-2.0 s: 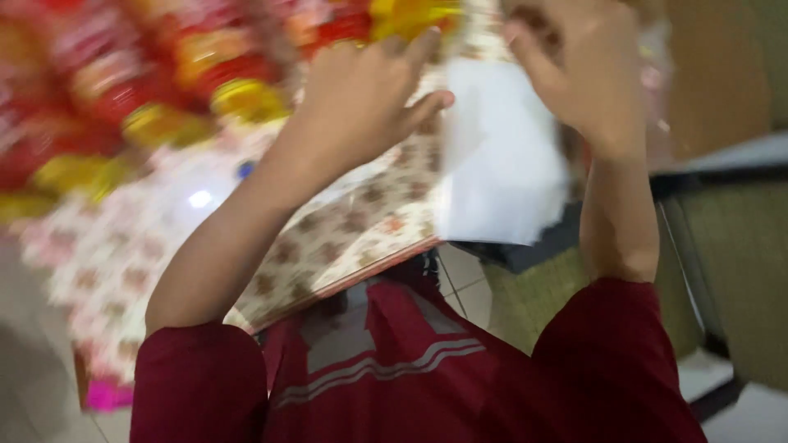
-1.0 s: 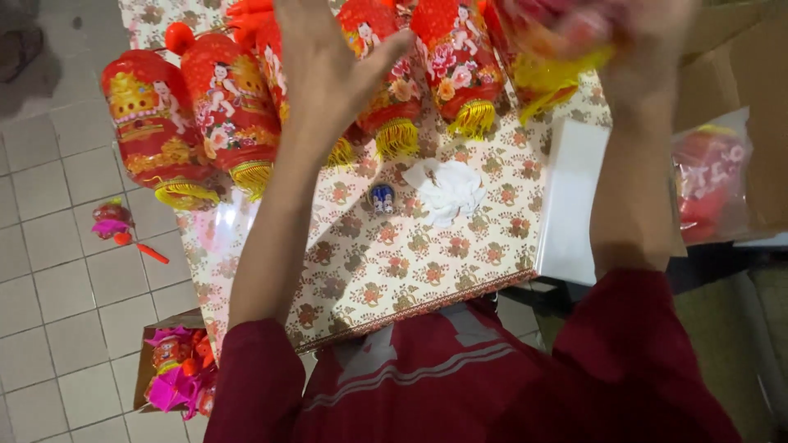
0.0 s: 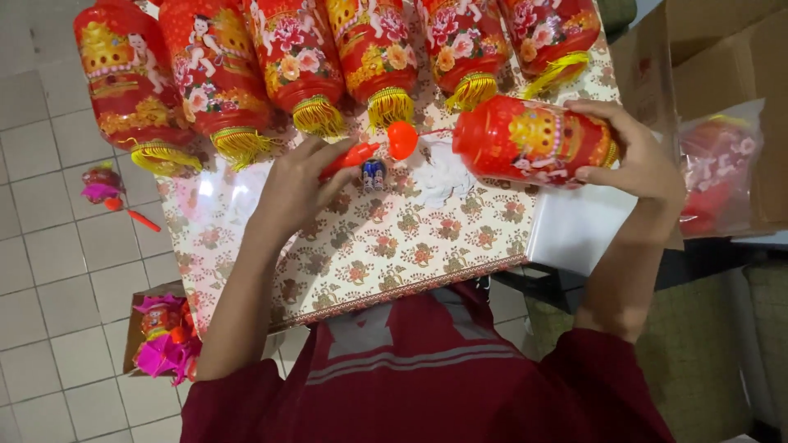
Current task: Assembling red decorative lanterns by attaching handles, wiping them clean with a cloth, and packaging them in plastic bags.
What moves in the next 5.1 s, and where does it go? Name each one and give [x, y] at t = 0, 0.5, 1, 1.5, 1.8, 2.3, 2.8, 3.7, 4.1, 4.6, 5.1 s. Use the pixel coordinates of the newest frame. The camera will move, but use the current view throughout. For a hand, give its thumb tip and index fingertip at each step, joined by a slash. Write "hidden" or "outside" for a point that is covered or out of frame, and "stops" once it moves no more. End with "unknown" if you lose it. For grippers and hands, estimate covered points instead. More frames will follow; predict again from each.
red lantern with yellow tassel: [536, 143] [524, 131] stops
red plastic handle tube: [347, 160] [354, 167] [355, 166] [350, 160] [349, 174] [345, 173] [343, 170] [340, 170] [319, 162] [294, 145] [285, 160]
red handle cap with heart ornament: [374, 148] [383, 157] [378, 161] [374, 157] [377, 171] [379, 166] [377, 168] [371, 171] [391, 158] [380, 147] [342, 143]
left hand: [357, 171]/[356, 138] [362, 173]/[358, 155] [357, 175]/[358, 164] [344, 169]/[342, 161] [338, 173]/[342, 167] [353, 181]/[345, 168] [341, 174]/[337, 162] [346, 179]/[340, 164] [330, 170]/[322, 159] [295, 152]/[305, 128] [277, 169]/[298, 155]
right hand: [578, 172]/[575, 109] [520, 139]/[526, 105] [363, 165]/[370, 154] [353, 162]/[370, 155] [350, 182]/[365, 165] [353, 178]/[365, 161] [360, 179]/[362, 159] [357, 177]/[359, 160] [372, 161]/[375, 145] [361, 152]/[360, 137] [339, 174]/[335, 153]

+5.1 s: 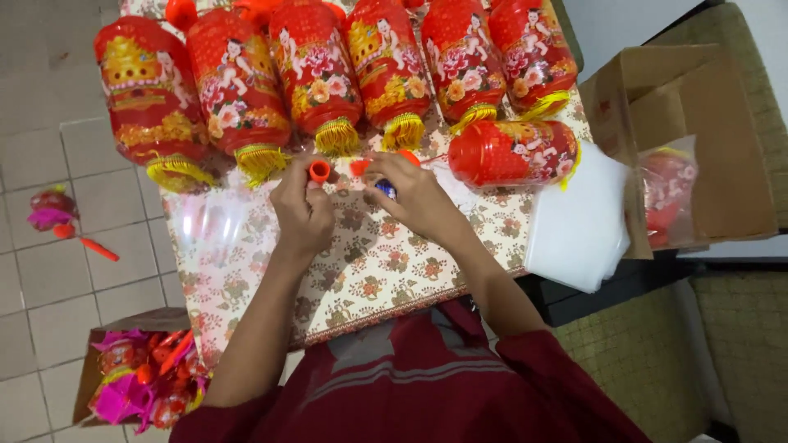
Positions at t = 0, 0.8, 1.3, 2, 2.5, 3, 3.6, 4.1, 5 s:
red plastic handle tube: [319, 172] [366, 196] [409, 213] [425, 196] [369, 176] [393, 177] [392, 192] [367, 178] [361, 166]
red handle cap with heart ornament: [361, 167] [361, 167] [361, 167] [361, 167] [361, 167] [361, 167] [361, 167] [361, 167] [381, 164]
blue and white battery: [389, 188] [389, 188] [389, 188] [392, 185] [394, 183] [419, 172] [435, 182] [379, 176] [369, 163]
blue and white battery: [382, 190] [382, 190] [382, 190] [386, 186] [389, 184] [421, 186] hidden hidden hidden
left hand: [312, 180]/[331, 168] [356, 199]/[362, 194] [417, 221]/[414, 203] [431, 204]/[427, 191] [384, 178]/[377, 165] [397, 185]/[401, 163] [405, 200]/[404, 182] [383, 186]/[374, 175] [368, 171]/[367, 155]
right hand: [368, 187]/[365, 168] [418, 186]/[416, 185] [523, 235]/[546, 215] [497, 225]/[497, 217] [392, 213]/[394, 193] [421, 184]/[420, 167] [442, 187]/[446, 179] [400, 182]/[387, 172] [384, 167]/[379, 147]

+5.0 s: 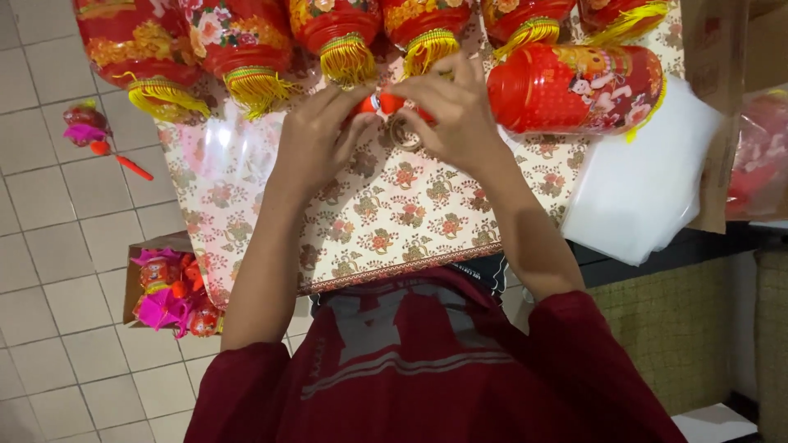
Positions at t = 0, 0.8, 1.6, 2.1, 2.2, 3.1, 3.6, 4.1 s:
red plastic handle tube: [366, 106] [369, 123] [380, 110] [374, 114] [373, 116] [369, 115] [369, 114] [379, 112]
red handle cap with heart ornament: [392, 103] [391, 119] [405, 105] [400, 108] [398, 111] [406, 107] [408, 108] [415, 106]
left hand: [373, 113]/[375, 92] [380, 134]/[372, 109] [374, 124]/[379, 97] [366, 128]/[371, 109] [365, 128]/[372, 108] [370, 126]/[364, 104] [372, 125]/[369, 101] [380, 121]/[373, 104]
right hand: [396, 107]/[390, 82] [390, 122]/[388, 106] [406, 106]/[407, 104] [394, 118]/[396, 97] [395, 119]/[395, 98] [395, 117]/[400, 96] [401, 118]/[400, 103] [408, 107]/[414, 103]

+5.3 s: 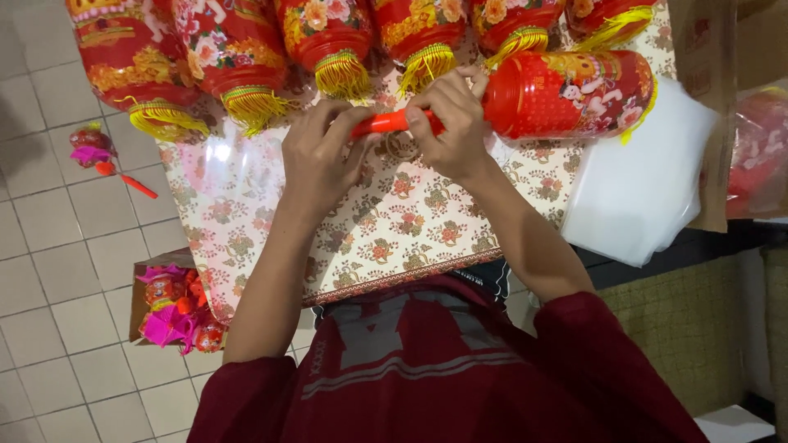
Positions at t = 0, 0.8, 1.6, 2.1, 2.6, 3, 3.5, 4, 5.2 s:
left hand: [381, 130]/[368, 112] [376, 126]/[359, 93] [369, 136]/[378, 118] [376, 132]/[378, 108] [372, 134]/[375, 115] [373, 134]/[369, 101] [385, 139]/[359, 113] [373, 127]/[359, 110] [377, 130]/[362, 131]
right hand: [412, 108]/[410, 116] [402, 113]/[404, 108] [398, 116]/[399, 106] [396, 128]/[396, 107] [392, 131]/[387, 116] [390, 127]/[391, 113] [395, 120]/[394, 109] [396, 117]/[395, 104] [391, 121]/[396, 119]

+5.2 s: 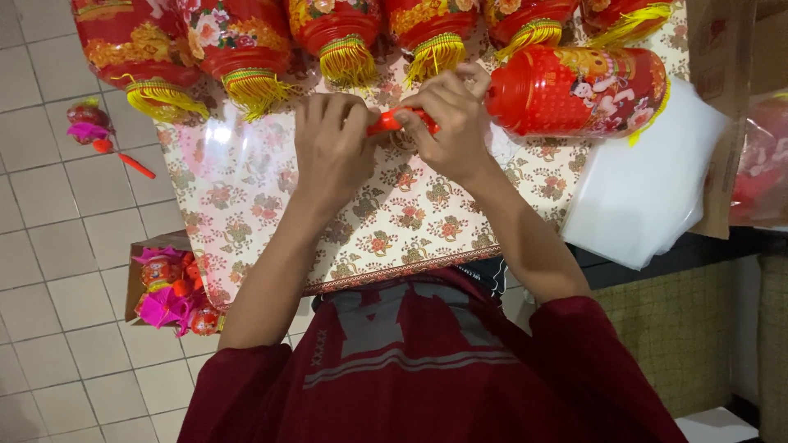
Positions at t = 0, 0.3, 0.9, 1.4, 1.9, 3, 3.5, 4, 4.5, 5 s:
red lantern with yellow tassel: [577, 91] [577, 91] [577, 91] [576, 84] [489, 152] [582, 100] [569, 113] [581, 98] stops
red plastic handle tube: [383, 122] [383, 118] [399, 124] [400, 121] [399, 126] [380, 136] [397, 150] [412, 159] stops
red handle cap with heart ornament: [405, 116] [405, 112] [432, 116] [419, 102] [413, 100] [406, 125] [424, 147] [429, 156] [429, 166] [436, 164]
left hand: [382, 120]/[366, 121] [394, 132]/[380, 108] [397, 126]/[391, 111] [392, 142]/[398, 96] [390, 150]/[402, 111] [395, 144]/[378, 120] [403, 165]/[391, 142] [412, 167]/[409, 153] [395, 169]/[398, 166] [411, 169]/[406, 155]
right hand: [396, 113]/[401, 110] [395, 112]/[394, 100] [477, 107]/[489, 32] [517, 142]/[624, 43] [548, 133]/[521, 76] [509, 147]/[584, 52] [496, 162]/[541, 73] [412, 169]/[425, 149] [414, 180]/[422, 152] [418, 179]/[428, 153]

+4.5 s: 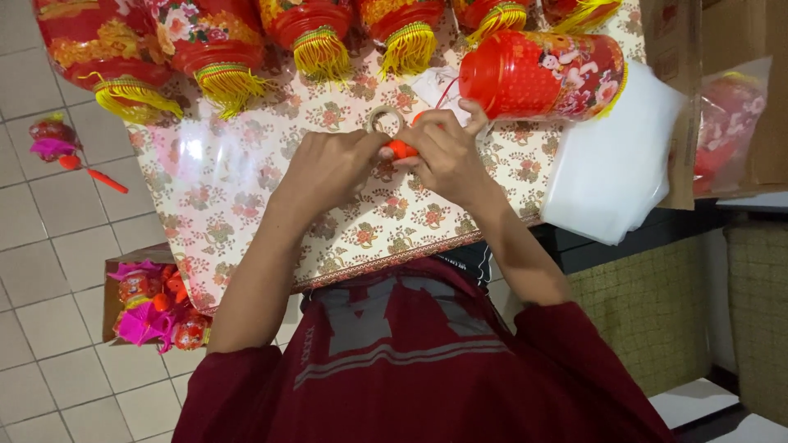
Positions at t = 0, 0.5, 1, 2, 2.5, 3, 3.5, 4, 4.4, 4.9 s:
red plastic handle tube: [392, 149] [393, 146] [392, 147] [382, 147] [380, 132] [381, 136] [346, 105] [340, 121] [338, 118] [294, 80]
red handle cap with heart ornament: [406, 150] [412, 147] [412, 148] [411, 144] [421, 134] [396, 171] stops
blue and white battery: hidden hidden hidden hidden hidden hidden hidden hidden [405, 136] [389, 139]
left hand: [373, 154]/[376, 151] [389, 154]/[383, 140] [387, 160]/[382, 141] [397, 163]/[387, 140] [377, 133]/[378, 127] [381, 145]/[379, 132] [353, 109]/[348, 99] [395, 144]/[390, 133] [394, 133]/[391, 121] [301, 100]/[312, 91]
right hand: [392, 164]/[398, 138] [396, 161]/[404, 137] [395, 162]/[403, 137] [396, 155]/[400, 130] [407, 142]/[411, 122] [404, 165]/[395, 129] [407, 132]/[415, 121] [391, 151]/[397, 122] [402, 142]/[407, 126] [392, 145]/[394, 143]

